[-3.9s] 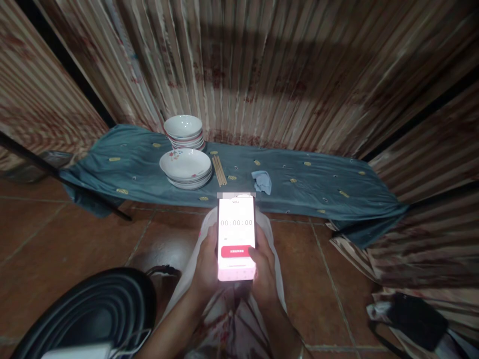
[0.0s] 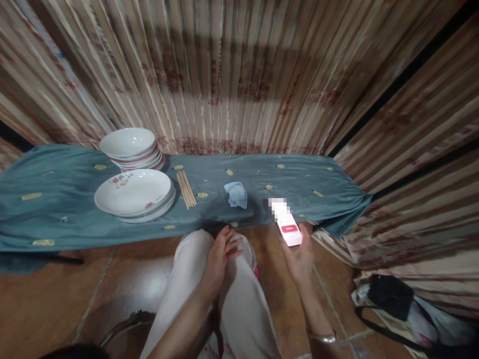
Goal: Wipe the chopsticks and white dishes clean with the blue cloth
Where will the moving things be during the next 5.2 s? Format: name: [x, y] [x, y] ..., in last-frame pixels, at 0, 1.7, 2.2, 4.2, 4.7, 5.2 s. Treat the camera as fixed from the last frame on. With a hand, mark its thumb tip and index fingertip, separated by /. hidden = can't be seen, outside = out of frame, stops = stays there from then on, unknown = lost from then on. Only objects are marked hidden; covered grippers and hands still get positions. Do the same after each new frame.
left hand: [224, 234]/[230, 227] [229, 234]/[234, 228] [174, 261]/[169, 264] unknown

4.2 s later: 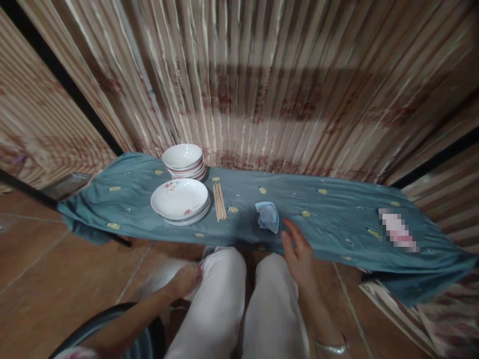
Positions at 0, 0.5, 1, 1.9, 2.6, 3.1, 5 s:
small blue cloth: [267, 215] [261, 214] [262, 211] [264, 211] [269, 209] [269, 209] [276, 201]
pair of wooden chopsticks: [222, 200] [222, 200] [226, 197] hidden [271, 188] [264, 192] [261, 181]
right hand: [284, 234]/[282, 221] [266, 210]/[264, 206] [264, 211]/[263, 207] [268, 205]/[264, 202] [264, 196]/[260, 204] [257, 200]/[253, 203] [278, 197]/[275, 200]

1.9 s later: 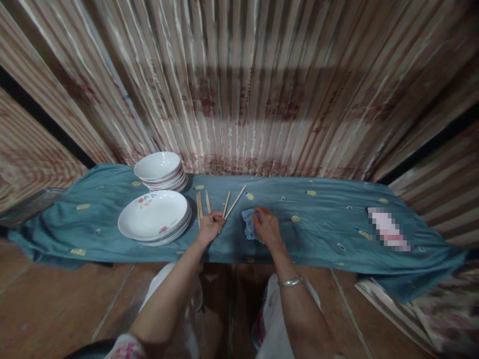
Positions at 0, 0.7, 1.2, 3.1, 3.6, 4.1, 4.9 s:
small blue cloth: [249, 222] [252, 224] [252, 224] [260, 213] [258, 210] [253, 212] [250, 209]
pair of wooden chopsticks: hidden [252, 199] [244, 204] [237, 193] [239, 195] [243, 203] [249, 204]
right hand: [255, 214]/[252, 210] [249, 205]/[247, 213] [242, 211]/[238, 213] [264, 205]/[262, 208] [259, 206]/[256, 208] [257, 206]/[253, 211] [253, 211]/[254, 210]

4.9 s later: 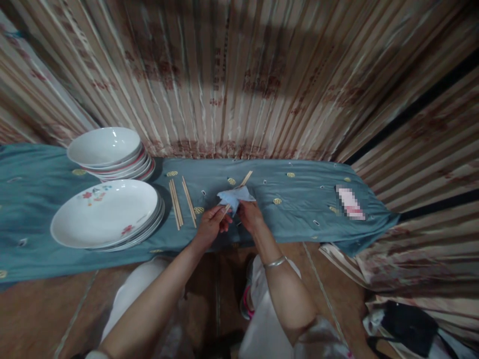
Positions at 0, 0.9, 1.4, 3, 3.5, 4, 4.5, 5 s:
small blue cloth: [235, 198] [235, 201] hidden [235, 204] [246, 196] [239, 202] [231, 209] [226, 208]
pair of wooden chopsticks: [237, 194] [236, 195] [242, 205] [235, 196] [245, 207] [237, 215] [231, 224] [223, 218]
left hand: [231, 206]/[232, 211] [233, 212]/[233, 215] [240, 219]/[239, 224] [235, 215]/[232, 215] [243, 222]/[242, 227] [226, 201]/[229, 202] [228, 204]/[232, 210] [226, 203]/[225, 206]

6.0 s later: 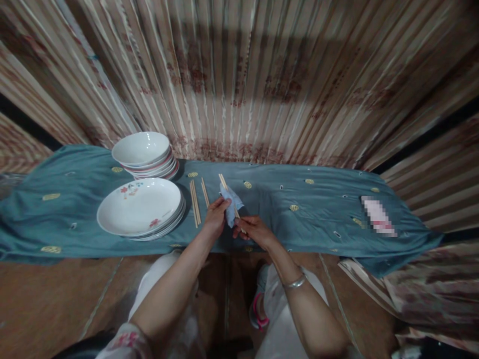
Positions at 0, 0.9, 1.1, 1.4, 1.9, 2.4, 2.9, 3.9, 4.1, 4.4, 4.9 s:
small blue cloth: [231, 204] [227, 197] [233, 201] [237, 207] [227, 194] [238, 200] [230, 196] [245, 211] [242, 207] [236, 200] [244, 209]
pair of wooden chopsticks: [232, 204] [233, 212] [236, 210] [237, 204] [232, 198] [238, 201] [235, 203] [245, 200] [242, 200] [239, 203] [243, 200]
left hand: [234, 198]/[230, 201] [229, 189]/[225, 193] [236, 194]/[232, 199] [240, 199]/[236, 204] [231, 187]/[226, 191] [240, 194]/[235, 197] [234, 188]/[229, 190] [249, 203]/[245, 206] [246, 200]/[242, 203] [240, 192]/[236, 195] [247, 201]/[243, 203]
right hand: [233, 220]/[234, 230] [233, 225]/[229, 235] [236, 220]/[232, 232] [239, 216]/[238, 227] [242, 221]/[235, 228] [245, 217]/[238, 222] [244, 219]/[236, 226] [250, 213]/[247, 225] [247, 215]/[243, 223] [244, 220]/[240, 226] [245, 218]/[246, 224]

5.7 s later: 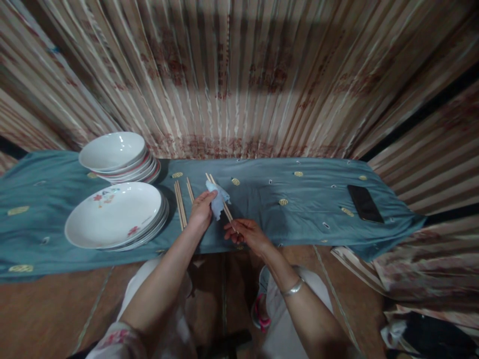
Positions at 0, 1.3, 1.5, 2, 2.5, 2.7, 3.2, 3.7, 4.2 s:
small blue cloth: [218, 198] [218, 199] [212, 195] [229, 211] [242, 233] [245, 235] [248, 242] [246, 236] [246, 239]
pair of wooden chopsticks: [222, 203] [222, 207] [220, 210] [228, 201] [249, 223] [251, 224] [263, 211] [251, 226] [255, 217]
left hand: [221, 190]/[216, 192] [221, 191]/[218, 193] [215, 187]/[211, 190] [233, 203]/[230, 206] [251, 227]/[248, 227] [254, 230]/[252, 230] [257, 239]/[255, 237] [254, 230]/[253, 230] [254, 233]/[253, 232]
right hand: [231, 221]/[225, 229] [229, 225]/[225, 234] [227, 229]/[224, 239] [232, 220]/[230, 232] [255, 202]/[252, 207] [253, 204]/[252, 209] [266, 193]/[265, 198] [250, 205]/[248, 206] [255, 201]/[254, 203]

